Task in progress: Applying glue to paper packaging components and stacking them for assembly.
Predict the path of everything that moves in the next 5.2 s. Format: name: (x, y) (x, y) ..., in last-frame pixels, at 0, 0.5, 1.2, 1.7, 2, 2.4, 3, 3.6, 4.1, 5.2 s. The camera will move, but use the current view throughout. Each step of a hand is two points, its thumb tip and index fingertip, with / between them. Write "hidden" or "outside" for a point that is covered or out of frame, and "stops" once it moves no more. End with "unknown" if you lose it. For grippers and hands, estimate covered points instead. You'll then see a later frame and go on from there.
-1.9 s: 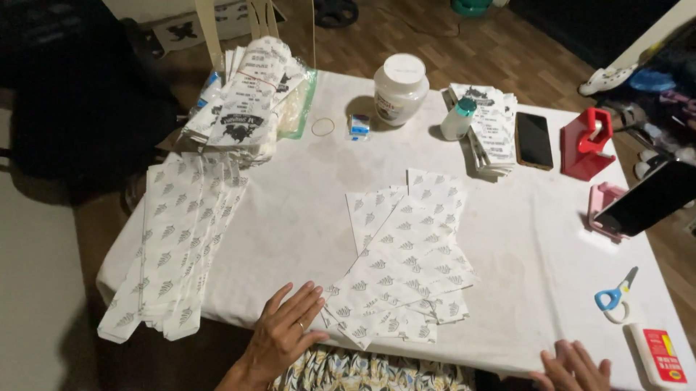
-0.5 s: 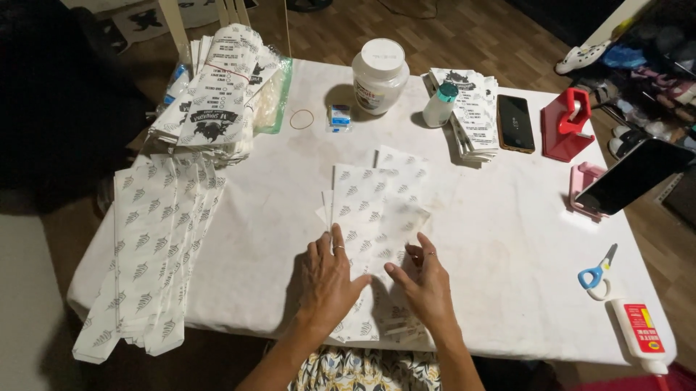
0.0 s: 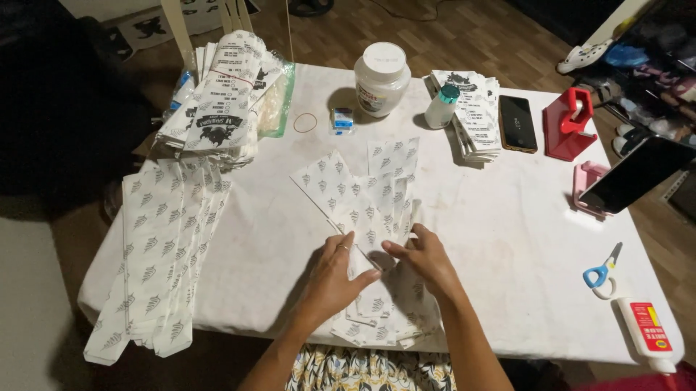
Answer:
stack of leaf-printed paper sleeves: (375, 239) (360, 220) (390, 241) (391, 238) (392, 254) (388, 253) (377, 252) (439, 246) (411, 238) (406, 277)
left hand: (378, 272)/(350, 231) (323, 222)/(348, 220) (351, 242)/(347, 232) (367, 242)/(349, 238) (366, 255)/(358, 237) (389, 268)/(378, 229) (303, 246)/(330, 226) (286, 229)/(300, 213) (332, 262)/(358, 252) (346, 280)/(340, 240)
right hand: (382, 247)/(409, 232) (406, 261)/(396, 215) (461, 292)/(458, 248) (451, 294)/(499, 254) (466, 303)/(521, 264) (427, 312)/(494, 260) (431, 297)/(445, 272) (494, 294)/(518, 276) (477, 276)/(503, 249) (461, 308)/(476, 267)

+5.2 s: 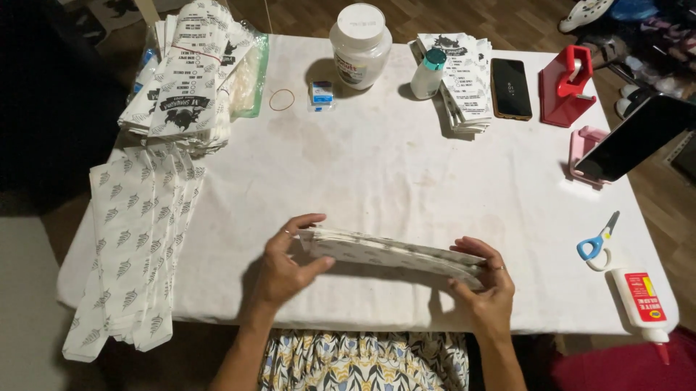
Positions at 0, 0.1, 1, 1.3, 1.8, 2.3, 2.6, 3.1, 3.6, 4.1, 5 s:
stack of leaf-printed paper sleeves: (391, 255) (391, 256) (404, 259) (407, 257) (403, 255) (403, 255) (404, 254) (401, 252) (398, 252) stops
left hand: (329, 261)/(321, 220) (343, 263)/(334, 220) (351, 263)/(334, 218) (352, 263)/(336, 223) (353, 262)/(338, 223) (353, 261)/(338, 224) (352, 261)/(337, 224) (352, 263)/(338, 226) (351, 264)/(339, 228) (351, 264)/(339, 228) (349, 260)/(341, 233)
right hand: (450, 284)/(465, 242) (441, 282)/(466, 240) (494, 273)/(507, 254) (506, 269)/(507, 248) (507, 273)/(513, 266) (490, 281)/(510, 260) (487, 279)/(508, 255) (525, 281)/(534, 246) (528, 280)/(512, 245) (502, 275)/(497, 263) (470, 283)/(493, 240)

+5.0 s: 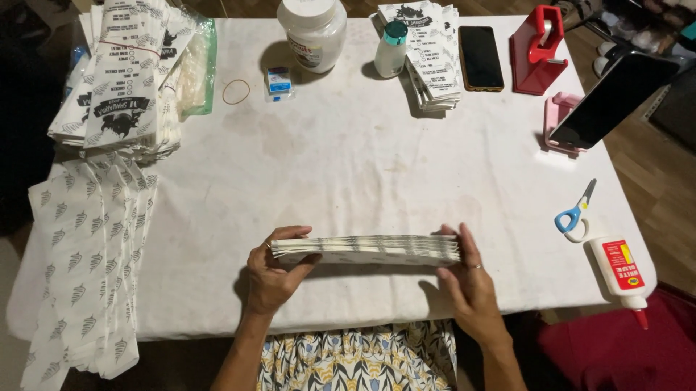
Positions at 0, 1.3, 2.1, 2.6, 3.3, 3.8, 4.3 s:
stack of leaf-printed paper sleeves: (367, 250) (372, 338) (366, 244) (357, 243) outside hidden hidden
left hand: (319, 261)/(308, 233) (407, 352)/(397, 355) (266, 254)/(263, 219) (310, 252)/(299, 221) (94, 222)/(73, 207) (128, 239)/(79, 220) (272, 217)/(240, 194)
right hand: (445, 271)/(466, 225) (449, 325)/(465, 289) (478, 252)/(487, 238) (432, 252)/(432, 234) outside (438, 93)/(448, 77) (408, 223)/(399, 206)

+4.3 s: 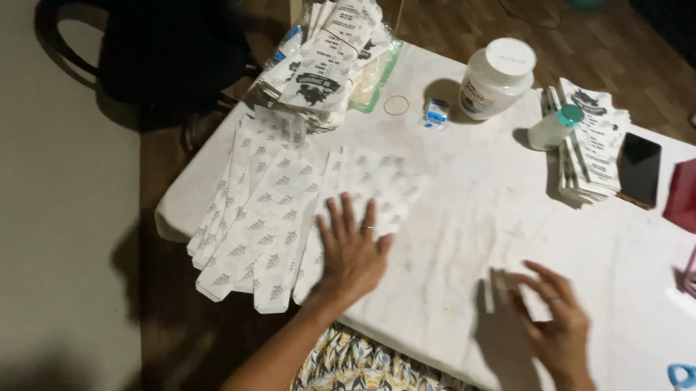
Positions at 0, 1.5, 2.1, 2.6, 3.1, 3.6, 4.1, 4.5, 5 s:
leaf-printed paper sleeve: (391, 206) (533, 295) (526, 298) (526, 299) (529, 299) (595, 328) stops
leaf-printed paper sleeve: (364, 206) (471, 263) (471, 263) (471, 263) (467, 266) (517, 302) (517, 299) (512, 298) (506, 294)
left hand: (392, 230)/(369, 197) (463, 374)/(482, 352) (470, 372)/(477, 362) (477, 365)/(481, 354) (444, 338)/(464, 327) (475, 372)/(490, 347) (470, 384)/(474, 374) (472, 375)/(475, 372) (473, 376)/(474, 369)
right hand: (514, 298)/(514, 278) (482, 387)/(497, 365) (491, 385)/(496, 380) (486, 373)/(493, 375) (470, 372)/(487, 347) outside/(568, 380) outside/(494, 386) outside/(498, 388) (496, 390)/(498, 383)

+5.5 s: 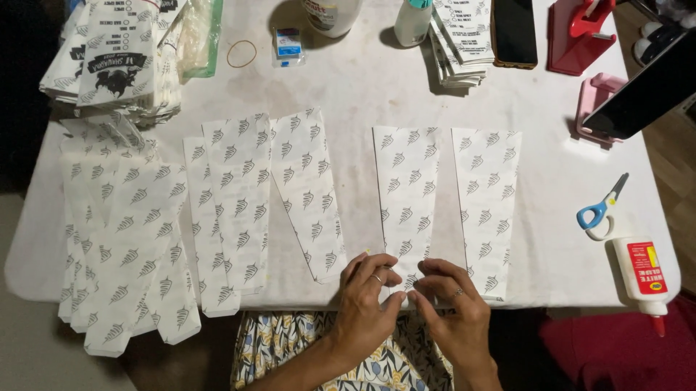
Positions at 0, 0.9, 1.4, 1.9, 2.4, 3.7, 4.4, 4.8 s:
leaf-printed paper sleeve: (486, 211) (486, 211) (488, 213) (531, 202) (545, 204) (537, 203) stops
leaf-printed paper sleeve: (406, 209) (407, 208) (407, 208) (442, 205) (484, 202) stops
leaf-printed paper sleeve: (308, 193) (308, 193) (308, 193) (308, 193) (308, 193) (395, 209) stops
left hand: (403, 292)/(398, 283) (365, 296)/(372, 289) (363, 306)/(374, 300) (456, 282)/(463, 250) (496, 276)/(503, 246) (387, 312)/(390, 291) (388, 295)/(388, 278) (379, 294)/(392, 266)
right hand: (415, 292)/(419, 286) (446, 295)/(442, 288) (508, 308)/(503, 301) (518, 277)/(530, 252) (538, 281)/(544, 257) (399, 311)/(397, 298) (403, 296)/(407, 297) (426, 298)/(420, 289)

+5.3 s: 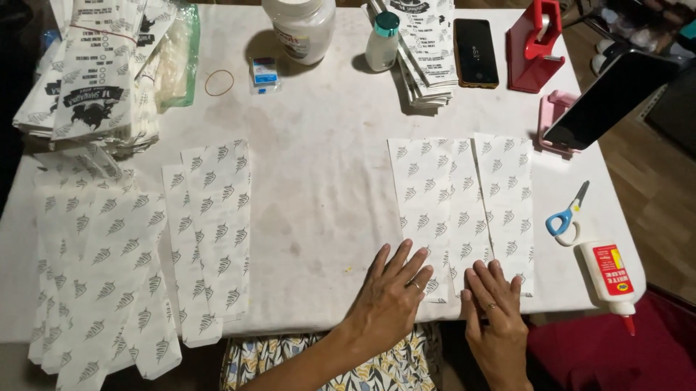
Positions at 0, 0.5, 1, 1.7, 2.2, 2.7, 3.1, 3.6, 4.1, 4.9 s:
leaf-printed paper sleeve: (220, 226) (220, 226) (277, 211) (369, 217) (373, 217) (372, 214) (371, 216) (379, 216) stops
leaf-printed paper sleeve: (184, 254) (184, 254) (234, 228) (310, 213) (309, 214) (309, 214) (309, 214) (309, 214) (309, 218) (336, 220)
left hand: (419, 296)/(432, 269) (408, 290)/(423, 259) (283, 261)/(261, 225) (340, 255)/(339, 227) (374, 307)/(377, 293) (372, 294)/(372, 287) (376, 296)/(373, 278) (366, 305)/(392, 274) (296, 284)/(314, 258) (340, 306)/(342, 288)
right hand: (466, 294)/(468, 271) (465, 284)/(471, 268) (422, 291)/(419, 265) (381, 311)/(371, 284) (387, 307)/(381, 298) (381, 298)/(384, 293) (383, 298)/(381, 291) (426, 306)/(421, 281) (384, 306)/(380, 280) (354, 306)/(348, 292)

